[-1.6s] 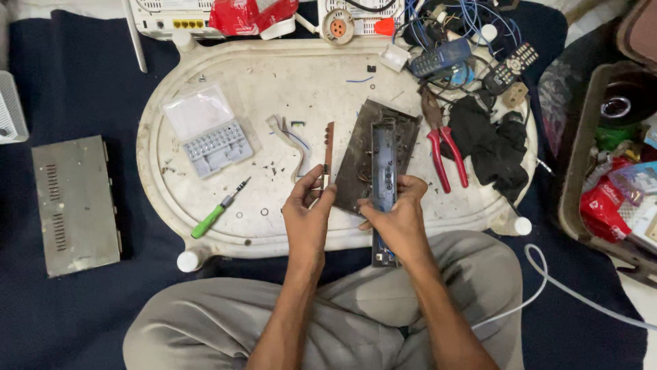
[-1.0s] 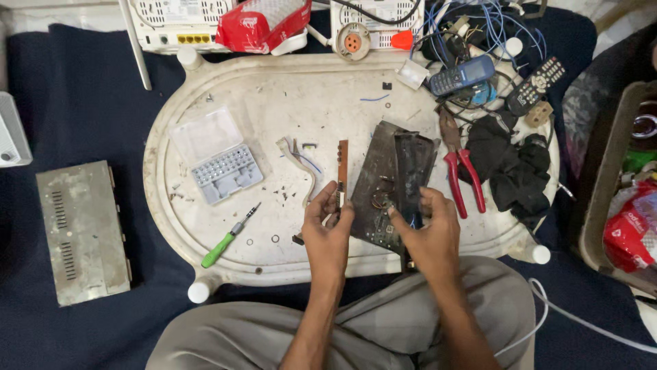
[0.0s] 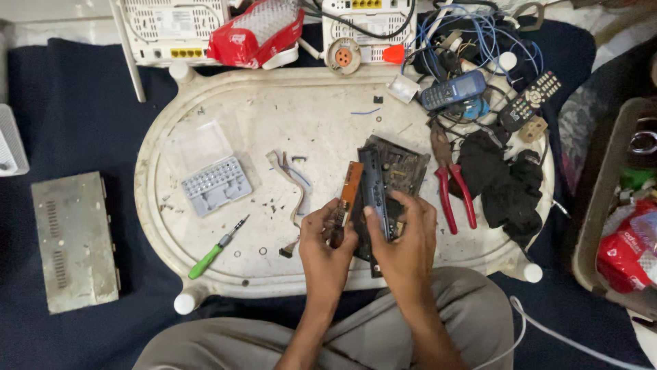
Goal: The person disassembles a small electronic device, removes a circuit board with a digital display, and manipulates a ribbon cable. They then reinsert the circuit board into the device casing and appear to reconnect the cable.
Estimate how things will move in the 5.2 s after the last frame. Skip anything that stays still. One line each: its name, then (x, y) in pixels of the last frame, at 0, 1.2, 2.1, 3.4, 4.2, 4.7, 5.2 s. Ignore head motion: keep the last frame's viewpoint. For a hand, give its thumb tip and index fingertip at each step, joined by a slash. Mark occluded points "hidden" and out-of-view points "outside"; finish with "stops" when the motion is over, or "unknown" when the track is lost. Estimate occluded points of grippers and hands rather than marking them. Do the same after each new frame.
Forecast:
orange display circuit board: (346, 200) (376, 211) (369, 219) (393, 192) (382, 202) (346, 197) (337, 204)
black plastic front panel: (376, 203) (370, 192) stops
grey ribbon cable: (299, 192) (344, 215) (340, 217) (278, 233) (262, 265) (325, 263) (358, 249)
left hand: (349, 227)/(333, 201) (334, 239)/(338, 226) (333, 218)/(344, 195) (356, 263)/(368, 242) (354, 288)/(360, 268) (352, 261)/(333, 229) (371, 248)/(359, 230)
right hand: (370, 214)/(398, 193) (391, 216)/(357, 205) (382, 225)/(356, 211) (407, 204)/(380, 187) (400, 210)/(368, 191) (362, 217)/(345, 206) (374, 210)/(348, 212)

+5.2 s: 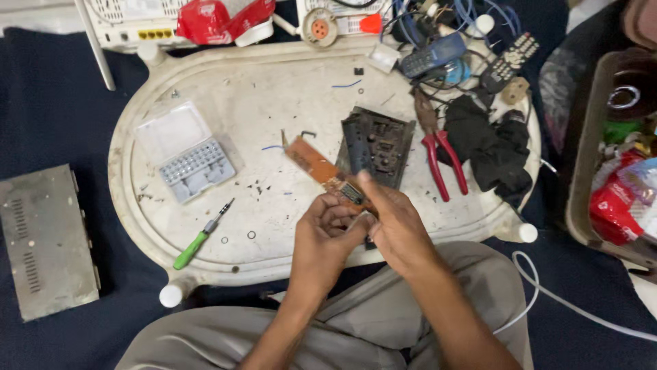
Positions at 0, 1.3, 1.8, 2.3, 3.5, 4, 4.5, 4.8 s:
orange display circuit board: (328, 177) (308, 155) (310, 154) (303, 158) (296, 170) (301, 179) (327, 150) (321, 152)
grey ribbon cable: (354, 222) (333, 204) (337, 200) (348, 208) (330, 237) (339, 225) (364, 197) (362, 203)
left hand: (367, 218)/(353, 203) (342, 204)/(329, 174) (346, 203)/(335, 172) (350, 208)/(342, 180) (351, 226)/(335, 206) (357, 216)/(338, 204) (363, 202)/(356, 185) (365, 206)/(352, 197)
right hand: (367, 178)/(341, 184) (359, 211)/(365, 172) (362, 209)/(371, 169) (385, 191)/(374, 172) (366, 219)/(367, 192) (371, 212)/(373, 182) (381, 204)/(382, 178) (379, 213)/(386, 178)

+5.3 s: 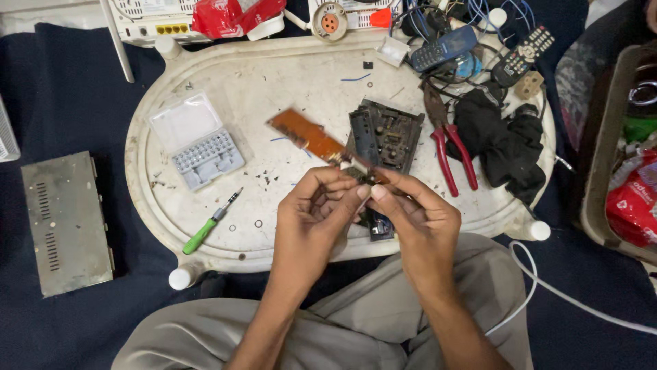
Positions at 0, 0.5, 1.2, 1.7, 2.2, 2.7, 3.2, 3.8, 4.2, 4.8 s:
orange display circuit board: (322, 146) (315, 150) (324, 133) (321, 138) (313, 140) (308, 140) (314, 142) (318, 139) (322, 142) (304, 180)
grey ribbon cable: (362, 203) hidden hidden hidden hidden (332, 211) (327, 215) (333, 207) (348, 212) (339, 228)
left hand: (361, 194)/(353, 181) (353, 197)/(345, 186) (354, 197)/(349, 173) (351, 202)/(350, 180) (350, 200)/(348, 183) (351, 201)/(336, 182) (348, 201)/(332, 185) (348, 199)/(342, 183) (349, 199)/(352, 188) (340, 202)/(339, 199)
right hand: (382, 192)/(382, 171) (368, 203)/(367, 180) (369, 199)/(368, 172) (378, 194)/(365, 178) (372, 192)/(365, 178) (369, 198)/(358, 180) (363, 202)/(357, 181) (368, 203)/(360, 183) (378, 195)/(367, 177) (361, 196)/(355, 181)

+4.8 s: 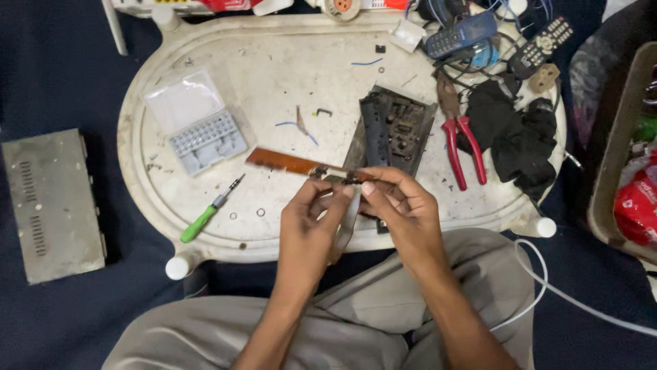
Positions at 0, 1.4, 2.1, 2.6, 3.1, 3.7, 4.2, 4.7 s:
orange display circuit board: (311, 170) (343, 142) (360, 123) (361, 128) (354, 137) (340, 120) (313, 175) (255, 171)
grey ribbon cable: (346, 221) (291, 204) (317, 196) (337, 194) hidden hidden (345, 245) (300, 285)
left hand: (349, 194)/(347, 191) (376, 205)/(374, 195) (395, 216)/(391, 210) (405, 243)/(400, 222) (405, 261)/(401, 236) (383, 216)/(381, 188) (385, 245)/(364, 207) (346, 257)/(327, 238)
right hand: (370, 188)/(364, 172) (411, 194)/(401, 180) (417, 220)/(414, 202) (427, 222)/(425, 207) (434, 221)/(419, 206) (397, 209)/(397, 184) (412, 233)/(412, 203) (387, 242)/(375, 206)

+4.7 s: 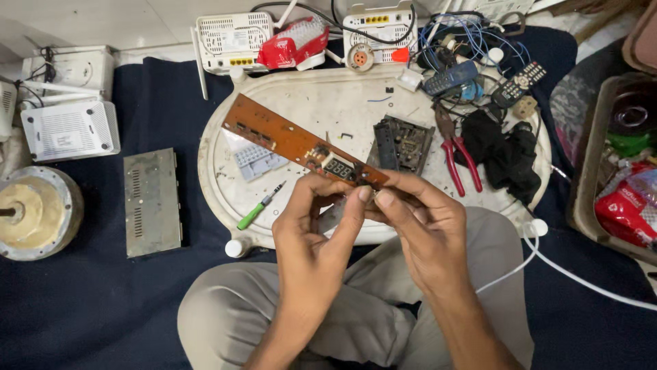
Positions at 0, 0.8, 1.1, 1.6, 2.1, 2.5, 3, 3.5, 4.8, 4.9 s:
orange display circuit board: (305, 149) (322, 144) (322, 155) (314, 159) (316, 152) (317, 150) (315, 157) (323, 147) (312, 155) (314, 153)
grey ribbon cable: (331, 217) (341, 191) (342, 204) (339, 196) (339, 199) (339, 193) (341, 200) (346, 194) stops
left hand: (359, 199)/(348, 188) (363, 180)/(357, 172) (365, 192)/(357, 186) (362, 188)/(348, 179) (361, 188)/(352, 180) (360, 183)/(352, 176) (364, 188)/(355, 183) (367, 183)/(361, 175) (361, 186)/(348, 176) (362, 185)/(349, 177)
right hand: (387, 199)/(380, 177) (379, 177)/(381, 160) (385, 188)/(384, 171) (371, 186)/(375, 169) (375, 187)/(376, 170) (374, 182)/(374, 165) (379, 189)/(384, 170) (382, 183)/(383, 165) (375, 186)/(376, 167) (375, 185)/(375, 166)

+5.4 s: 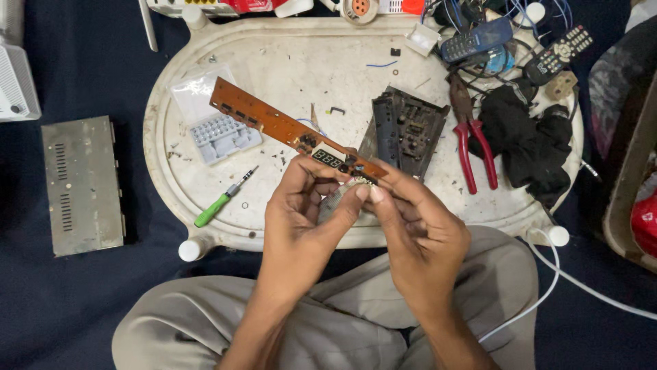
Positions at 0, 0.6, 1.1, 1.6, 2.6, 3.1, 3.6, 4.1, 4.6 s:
orange display circuit board: (295, 135) (302, 141) (308, 136) (304, 137) (302, 129) (313, 121) (305, 121) (339, 113) (341, 117)
grey ribbon cable: (332, 203) (340, 190) (346, 197) (346, 189) (330, 198) (329, 195) (324, 198) (340, 191) (342, 205)
left hand: (361, 196)/(344, 179) (365, 187)/(350, 158) (376, 190)/(364, 154) (374, 188)/(357, 142) (354, 195)/(341, 145) (354, 194)/(337, 158) (349, 198)/(329, 163) (362, 189)/(353, 157) (365, 201)/(354, 171)
right hand: (381, 194)/(383, 165) (383, 189)/(384, 164) (394, 190)/(396, 166) (394, 185)/(389, 162) (384, 188)/(380, 168) (382, 186)/(378, 168) (372, 186)/(369, 169) (394, 188)/(391, 173) (394, 194)/(390, 180)

